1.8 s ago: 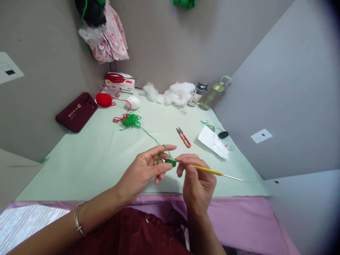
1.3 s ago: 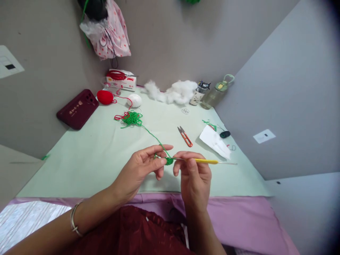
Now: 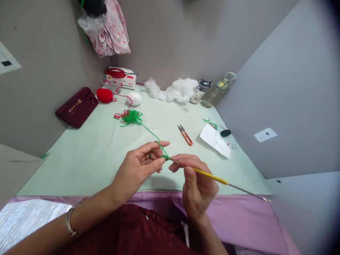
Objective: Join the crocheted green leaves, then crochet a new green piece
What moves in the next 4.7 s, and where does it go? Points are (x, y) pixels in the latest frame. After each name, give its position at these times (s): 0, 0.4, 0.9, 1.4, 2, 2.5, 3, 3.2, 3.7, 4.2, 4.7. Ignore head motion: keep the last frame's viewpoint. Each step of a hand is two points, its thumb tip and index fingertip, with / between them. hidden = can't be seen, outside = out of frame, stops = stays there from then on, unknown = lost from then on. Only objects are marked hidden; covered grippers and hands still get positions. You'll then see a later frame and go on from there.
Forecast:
yellow-handled crochet hook: (208, 175) (204, 178) (183, 196) (207, 161) (199, 153) (203, 163) (194, 157) (198, 154) (180, 183) (200, 155) (208, 157)
small green crochet piece: (165, 158) (165, 157) (166, 158) (166, 158) (165, 161) (161, 152) (165, 155) (165, 154) (164, 153) (167, 157) (166, 158)
left hand: (168, 159)/(170, 145) (167, 158)/(169, 145) (171, 158)/(168, 139) (167, 155)/(171, 143) (171, 161)/(174, 145) (166, 150)/(167, 139) (167, 152)/(168, 139) (167, 153)/(169, 142) (169, 154)/(171, 140) (169, 156)/(172, 144) (168, 156)/(170, 144)
right hand: (187, 167)/(179, 164) (181, 168)/(172, 165) (171, 168)/(165, 162) (187, 156)/(180, 156) (188, 153)/(180, 155) (179, 155)/(172, 152) (179, 151)/(173, 150) (183, 150)/(176, 149) (173, 159)/(167, 155) (183, 151)/(176, 151) (191, 154)/(181, 156)

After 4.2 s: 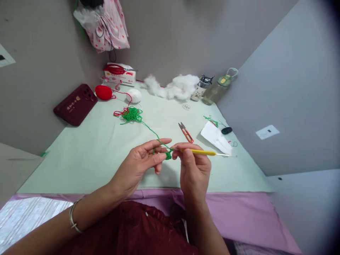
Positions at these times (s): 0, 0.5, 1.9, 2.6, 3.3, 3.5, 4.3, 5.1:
yellow-handled crochet hook: (201, 152) (210, 154) (211, 166) (203, 178) (208, 163) (198, 162) (202, 151) (175, 192)
left hand: (170, 154)/(172, 141) (168, 154)/(171, 142) (166, 153)/(168, 140) (164, 154)/(167, 143) (164, 153)/(166, 137) (167, 155)/(167, 137) (166, 153)/(170, 144) (168, 154)/(168, 138)
right hand: (184, 149)/(176, 148) (192, 152)/(182, 153) (191, 159)/(182, 156) (179, 165)/(173, 162) (185, 156)/(177, 155) (176, 157)/(169, 153) (187, 149)/(179, 150) (172, 164)/(163, 160)

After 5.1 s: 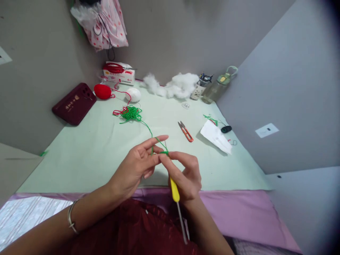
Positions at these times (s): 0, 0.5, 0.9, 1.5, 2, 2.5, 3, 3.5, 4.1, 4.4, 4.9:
yellow-handled crochet hook: (175, 190) (179, 178) (198, 155) (201, 172) (198, 158) (199, 153) (200, 153) (200, 156) (205, 152) (205, 164) (205, 163)
left hand: (168, 152)/(168, 137) (168, 151)/(170, 139) (168, 152)/(171, 142) (166, 153)/(166, 137) (169, 152)/(168, 136) (166, 153)/(170, 143) (169, 156)/(172, 139) (170, 155)/(172, 142) (167, 153)/(168, 141) stops
right hand: (172, 163)/(163, 159) (172, 157)/(166, 152) (180, 150)/(174, 149) (178, 161)/(170, 156) (179, 152)/(172, 150) (184, 149)/(176, 150) (186, 149)/(179, 150) (182, 152)/(176, 151) (190, 150)/(181, 152) (186, 158)/(176, 155) (182, 156)/(174, 154)

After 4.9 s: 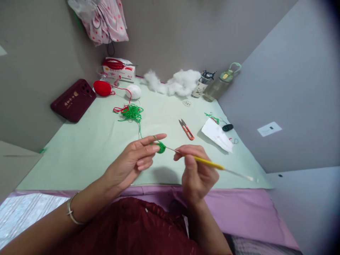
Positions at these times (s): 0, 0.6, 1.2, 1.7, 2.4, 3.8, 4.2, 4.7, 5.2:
yellow-handled crochet hook: (207, 162) (199, 161) (202, 147) (180, 182) (208, 153) (196, 164) (202, 148) (182, 183) (194, 161)
tangle of green yarn: (132, 113) (132, 113) (132, 113) (131, 117) (132, 122) (133, 127) (133, 127) (133, 127) (135, 131)
right hand: (183, 155)/(175, 152) (179, 154)/(174, 150) (191, 147)/(182, 149) (172, 158)/(165, 153) (187, 149)/(179, 147) (179, 154)/(172, 149) (186, 147)/(179, 147) (171, 160)/(164, 153) (173, 153)/(168, 147)

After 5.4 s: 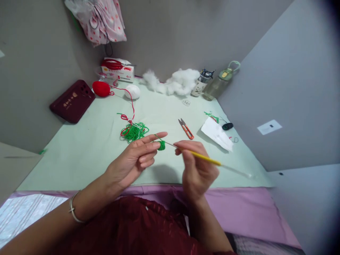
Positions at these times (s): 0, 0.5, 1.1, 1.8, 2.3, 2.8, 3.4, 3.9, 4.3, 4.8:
yellow-handled crochet hook: (203, 157) (204, 145) (174, 183) (208, 153) (204, 149) (208, 159) (205, 149) (205, 151) (208, 161) (175, 184)
tangle of green yarn: (134, 132) (134, 132) (135, 134) (136, 137) (136, 137) (135, 140) hidden hidden hidden hidden
left hand: (165, 145)/(168, 135) (165, 148)/(168, 136) (167, 150)/(165, 133) (164, 146)/(167, 135) (164, 149)/(166, 137) (164, 148)/(166, 135) (165, 146)/(168, 136) (164, 149)/(166, 135) (165, 151)/(165, 133) (168, 152)/(166, 133)
right hand: (181, 150)/(175, 146) (189, 145)/(178, 145) (168, 158)/(161, 152) (184, 148)/(178, 146) (187, 147)/(178, 146) (183, 151)/(174, 148) (185, 146)/(177, 144) (186, 149)/(176, 146) (185, 156)/(177, 150) (169, 160)/(161, 153)

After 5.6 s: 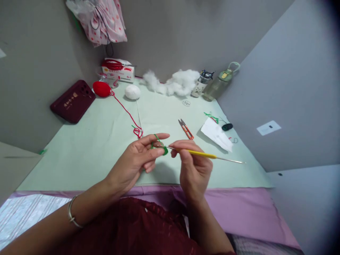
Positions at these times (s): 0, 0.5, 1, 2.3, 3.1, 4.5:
yellow-handled crochet hook: (200, 154) (205, 153) (207, 158) (183, 182) (205, 150) (188, 149)
left hand: (166, 148)/(168, 136) (164, 150)/(167, 138) (165, 149)/(168, 136) (168, 152)/(167, 132) (165, 150)/(167, 135) (161, 144)/(160, 147)
right hand: (182, 149)/(174, 148) (187, 151)/(177, 148) (185, 153)/(177, 150) (170, 160)/(163, 153) (188, 149)/(178, 148) (170, 147)/(165, 144)

